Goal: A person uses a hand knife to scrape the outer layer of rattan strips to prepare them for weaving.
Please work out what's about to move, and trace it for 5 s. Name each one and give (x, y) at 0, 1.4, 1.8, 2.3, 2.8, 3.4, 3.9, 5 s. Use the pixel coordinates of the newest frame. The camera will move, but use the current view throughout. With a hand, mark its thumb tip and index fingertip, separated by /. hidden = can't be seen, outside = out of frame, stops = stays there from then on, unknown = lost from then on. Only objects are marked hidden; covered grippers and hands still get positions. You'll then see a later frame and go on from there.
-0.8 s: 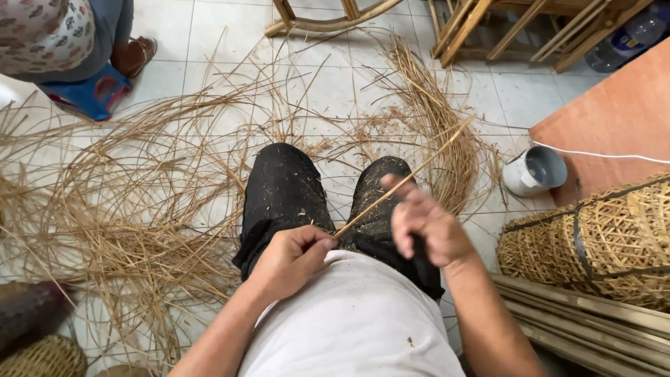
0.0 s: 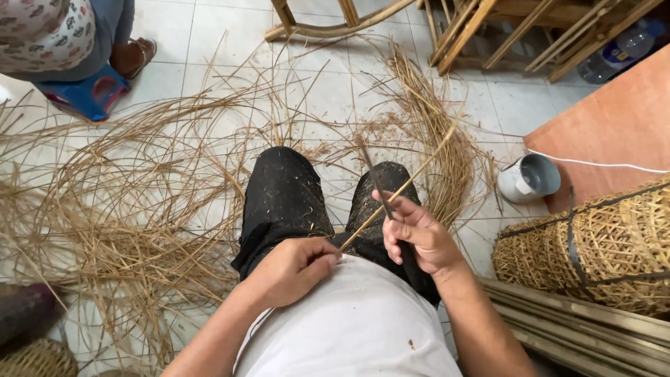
thin rattan strip: (398, 192) (416, 184) (392, 168) (415, 182) (406, 175) (413, 171) (407, 180) (415, 149)
black-handled knife: (394, 222) (431, 217) (370, 235) (384, 232) (407, 229) (412, 221) (419, 215) (430, 220)
left hand: (335, 260)/(339, 264) (315, 245)/(322, 249) (341, 241)/(352, 245) (336, 250)/(357, 239) (338, 240)/(348, 247) (339, 242)/(352, 247) (319, 251)/(330, 254) (354, 202)/(353, 208)
right hand: (390, 229)/(376, 196) (432, 195)/(417, 166) (371, 250)/(353, 213) (382, 242)/(366, 204) (397, 219)/(378, 186) (404, 210)/(386, 180) (418, 193)/(397, 169) (435, 230)/(402, 197)

